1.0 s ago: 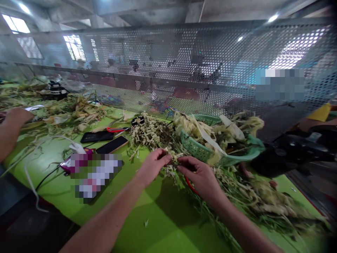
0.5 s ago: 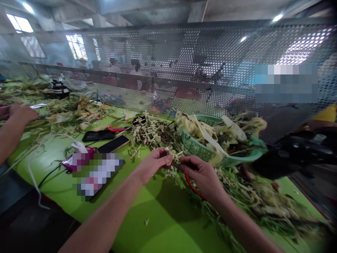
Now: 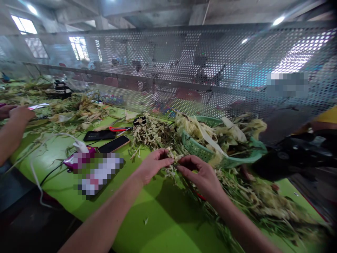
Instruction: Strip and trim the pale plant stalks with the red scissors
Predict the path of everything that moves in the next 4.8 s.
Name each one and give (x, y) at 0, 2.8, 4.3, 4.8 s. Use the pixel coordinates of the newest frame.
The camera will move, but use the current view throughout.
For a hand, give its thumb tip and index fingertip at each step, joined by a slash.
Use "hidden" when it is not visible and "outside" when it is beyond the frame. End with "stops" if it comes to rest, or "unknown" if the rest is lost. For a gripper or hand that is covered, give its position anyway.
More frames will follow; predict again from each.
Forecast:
small pale plant stalk: (174, 161) (168, 152) hidden hidden
left hand: (177, 159)/(174, 156) (168, 149)/(165, 151) (157, 122)/(151, 114) (162, 138)/(159, 127)
right hand: (180, 165)/(180, 162) (214, 195)/(209, 182) (175, 184)/(171, 183) (174, 183)/(170, 183)

